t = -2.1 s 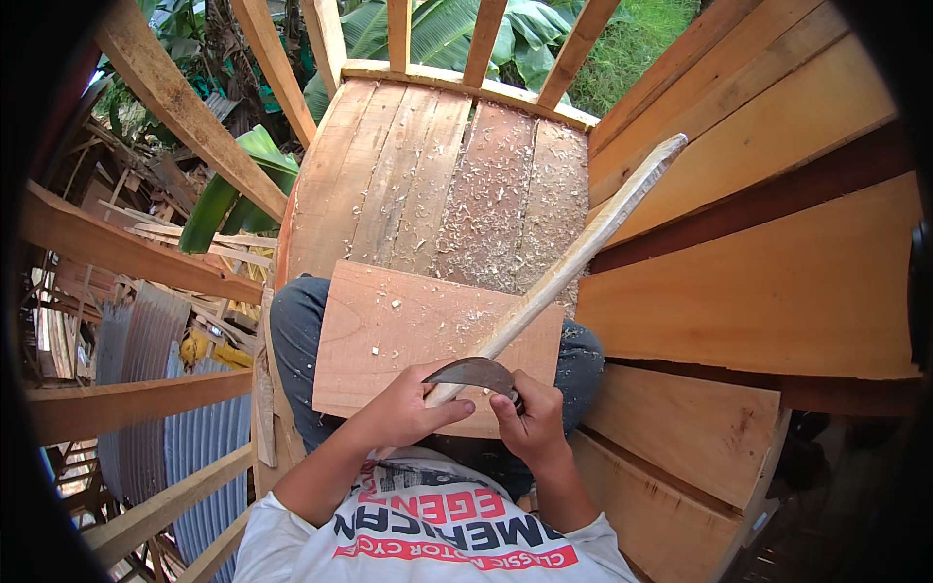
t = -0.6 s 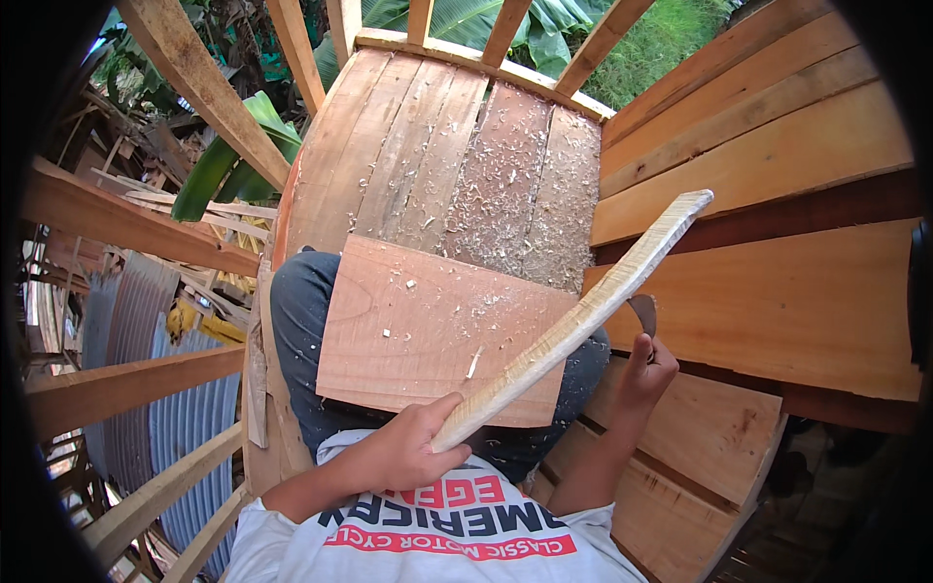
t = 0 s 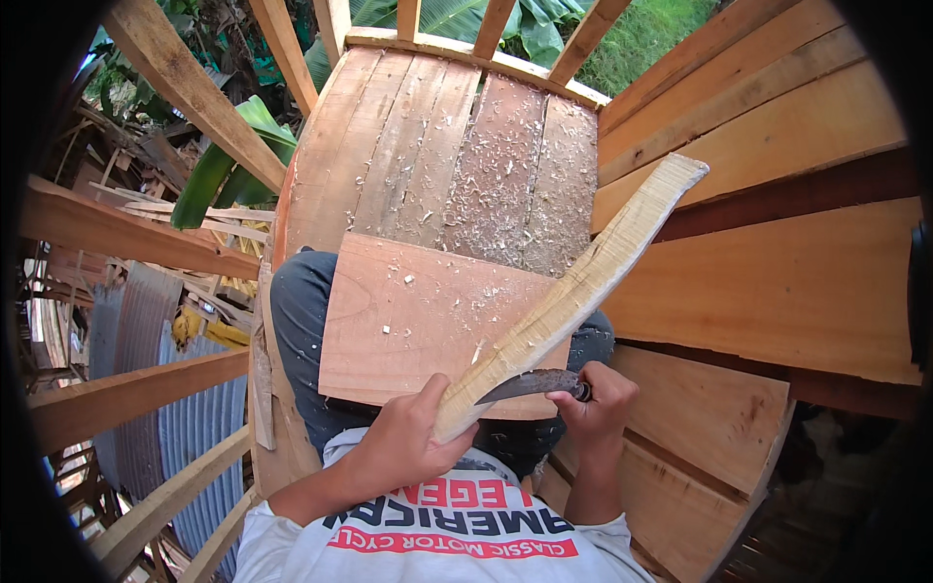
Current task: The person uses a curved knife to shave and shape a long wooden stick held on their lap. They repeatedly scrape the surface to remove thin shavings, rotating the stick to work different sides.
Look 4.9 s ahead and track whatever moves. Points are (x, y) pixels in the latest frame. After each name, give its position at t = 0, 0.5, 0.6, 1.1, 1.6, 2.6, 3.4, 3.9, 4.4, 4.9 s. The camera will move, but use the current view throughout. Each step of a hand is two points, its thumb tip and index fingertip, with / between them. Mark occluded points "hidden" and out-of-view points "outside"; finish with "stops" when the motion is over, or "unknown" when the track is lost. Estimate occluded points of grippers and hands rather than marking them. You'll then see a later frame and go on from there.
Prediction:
long pale wooden stick: (569, 303) (566, 343) (543, 335) (560, 302) (524, 308) (530, 285) (512, 280) (514, 270) (508, 294) (503, 295)
curved knife: (542, 382) (665, 311) (683, 320) (536, 376) (496, 383) (612, 286) (585, 289) (543, 307) (597, 266) (571, 287)
left hand: (470, 429)/(454, 401) (460, 460)/(436, 425) (455, 457)/(427, 423) (470, 427)/(439, 391) (444, 439)/(417, 401) (429, 424)/(405, 395) (415, 419)/(395, 390) (406, 412)/(385, 388) (405, 425)/(387, 397) (407, 422)/(389, 392)
right hand: (536, 393)/(586, 391) (645, 337)/(646, 362) (660, 338)/(653, 365) (532, 385)/(578, 387) (511, 389)/(558, 390) (574, 335)/(590, 355) (547, 337)/(563, 359) (515, 359)/(557, 366) (560, 325)/(582, 342) (558, 334)/(581, 349)

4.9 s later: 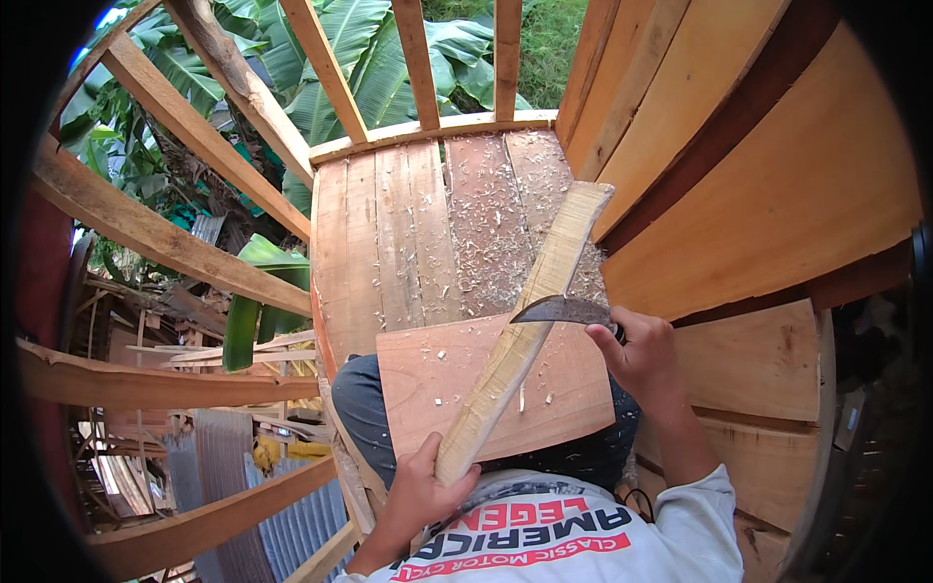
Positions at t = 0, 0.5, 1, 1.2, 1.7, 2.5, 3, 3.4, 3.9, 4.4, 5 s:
long pale wooden stick: (522, 338) (518, 342) (517, 345) (518, 349) (519, 339) (517, 344) (508, 350) (510, 354) (511, 358) (526, 342) (512, 378)
curved knife: (571, 310) (565, 312) (560, 324) (562, 322) (606, 264) (581, 276) (570, 279) (577, 270) (587, 271) (524, 361) (551, 363)
left hand: (477, 471)/(456, 452) (472, 475)/(448, 459) (472, 478)/(448, 459) (473, 480)/(449, 462) (470, 481)/(450, 465) (459, 480)/(437, 463) (457, 482)/(439, 464) (461, 488)/(444, 465) (459, 491)/(447, 465) (450, 491)/(443, 464) (435, 495)/(428, 465)
right hand: (573, 355)/(604, 357) (563, 355)/(593, 351) (555, 372)/(591, 364) (562, 354)/(591, 353) (577, 328)/(600, 343) (566, 335)/(585, 342) (556, 342)/(582, 343) (567, 326)/(587, 334) (579, 317)/(601, 324) (561, 392)/(566, 380) (598, 386)/(592, 379)

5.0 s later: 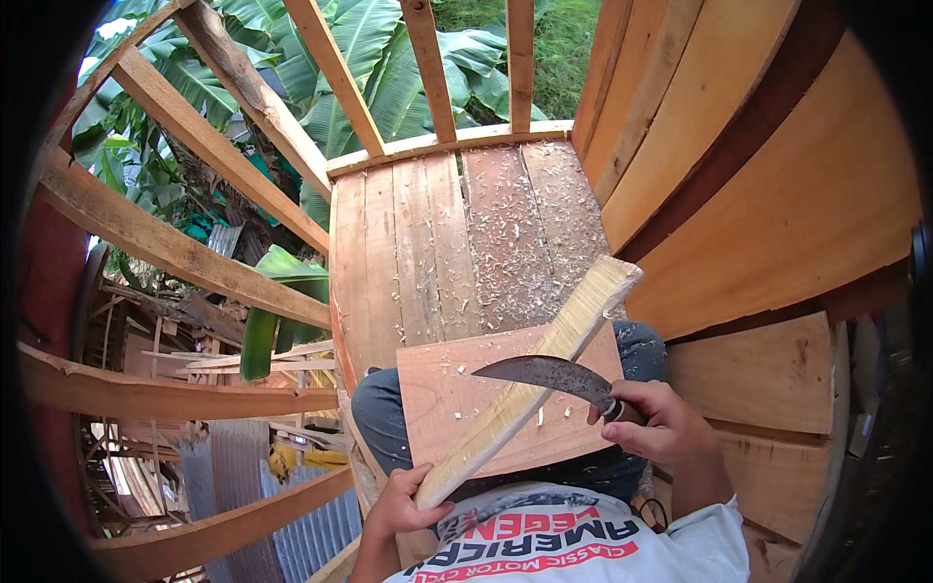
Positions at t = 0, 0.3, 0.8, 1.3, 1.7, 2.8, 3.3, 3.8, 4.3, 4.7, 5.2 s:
long pale wooden stick: (531, 391) (519, 370) (496, 361) (516, 373) (496, 365) (507, 373) (513, 375) (522, 365) (491, 384) (510, 384) (517, 384)
curved knife: (569, 377) (596, 312) (666, 288) (593, 311) (693, 292) (594, 307) (596, 311) (532, 380) (616, 302) (596, 314) (592, 321)
right hand: (615, 400)/(609, 393) (607, 380)/(609, 376) (630, 345)/(644, 351) (603, 368)/(606, 360) (646, 343)/(654, 352) (594, 389)/(597, 376) (586, 399)/(595, 385) (571, 392)/(581, 384) (602, 365)/(618, 367) (596, 379)/(607, 373) (581, 383)/(597, 371)

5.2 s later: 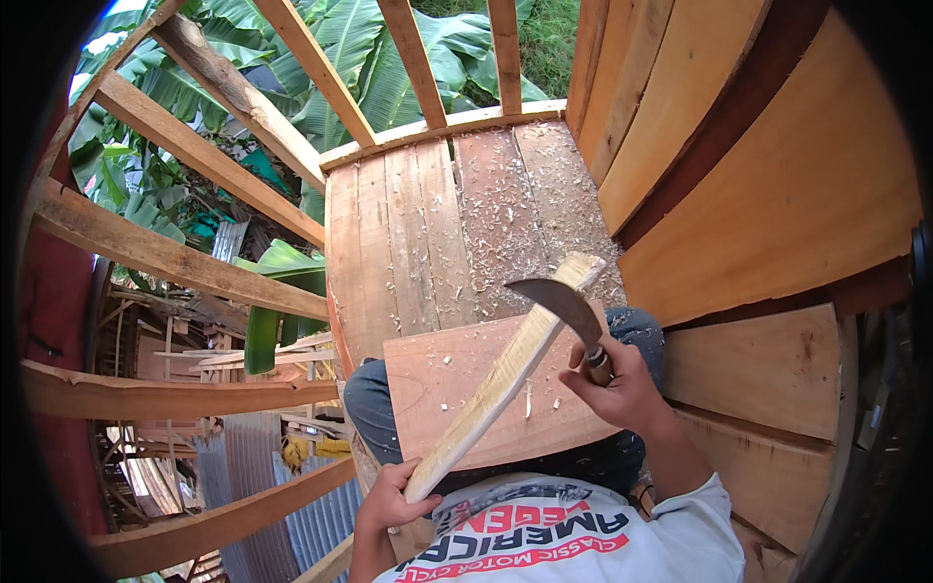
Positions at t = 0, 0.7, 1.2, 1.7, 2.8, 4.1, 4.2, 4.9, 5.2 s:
long pale wooden stick: (506, 375) (499, 362) (480, 377) (498, 368) (514, 449) stops
curved knife: (576, 312) (513, 383) (562, 317) (574, 302) (540, 404) (553, 382) (555, 381) (604, 333) (555, 376)
left hand: (439, 501)/(438, 472) (432, 502)/(430, 473) (433, 502)/(430, 474) (446, 506)/(446, 480) (460, 549)/(472, 532) (454, 546)/(474, 534) stops
right hand: (565, 377)/(581, 365) (563, 409)/(555, 403) (581, 376)/(586, 383) (574, 346)/(590, 358) (561, 438)/(565, 443) (575, 426)/(575, 427) (575, 424)/(575, 423) (592, 392)/(607, 396) (579, 406)/(589, 402)

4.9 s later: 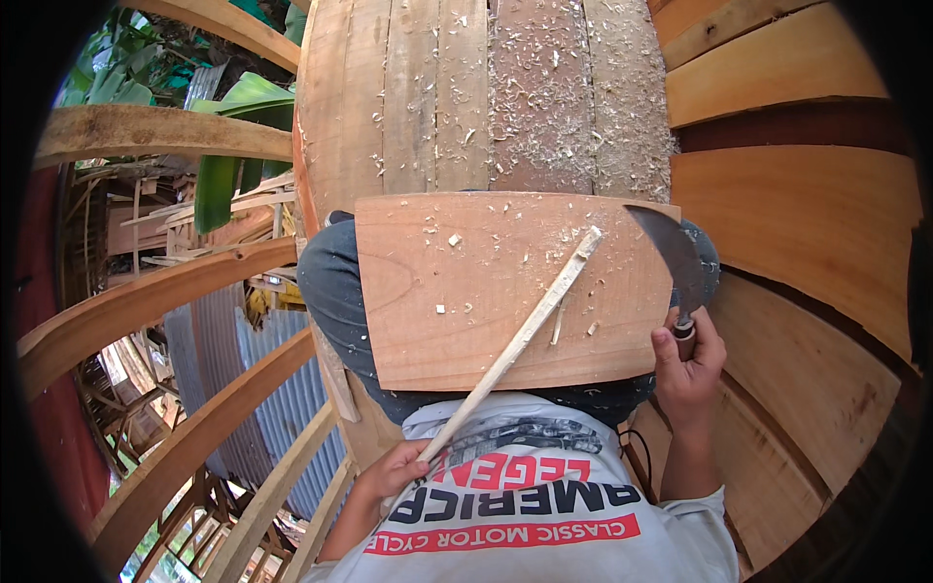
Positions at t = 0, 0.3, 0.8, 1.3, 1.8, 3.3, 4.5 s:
long pale wooden stick: (515, 350) (511, 348) (513, 353) (517, 352) (519, 354) (520, 345) (535, 354)
curved knife: (679, 258) (593, 285) (611, 260) (588, 292) (596, 284) (594, 273) (741, 231)
right hand: (646, 329)/(659, 339) (616, 335)/(627, 331) (622, 323)/(636, 319) (604, 349)/(614, 343) (601, 357)/(609, 352) (608, 328)/(625, 329) (701, 290)/(713, 311)

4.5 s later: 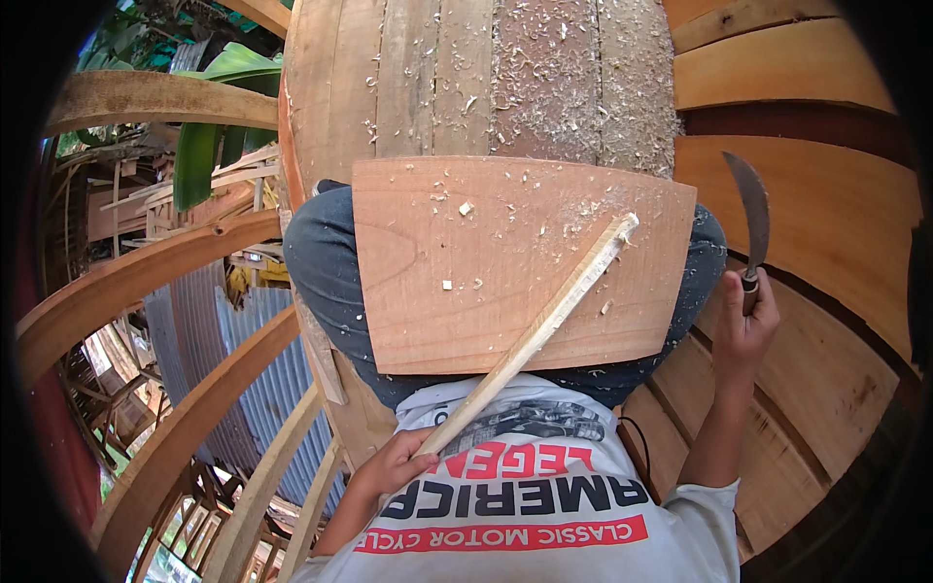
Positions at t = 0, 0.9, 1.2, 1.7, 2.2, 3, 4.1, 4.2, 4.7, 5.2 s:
curved knife: (757, 219) (661, 257) (588, 291) (641, 254) (634, 257) (620, 242) (626, 233) (627, 233) (622, 241) (783, 176)
right hand: (716, 274)/(724, 296) (645, 316)/(665, 324) (610, 333)/(639, 339) (618, 327)/(644, 338) (633, 322)/(654, 329) (623, 303)/(650, 310) (638, 281)/(664, 293) (637, 279)/(664, 290) (629, 298)/(652, 309) (733, 229)/(740, 260)

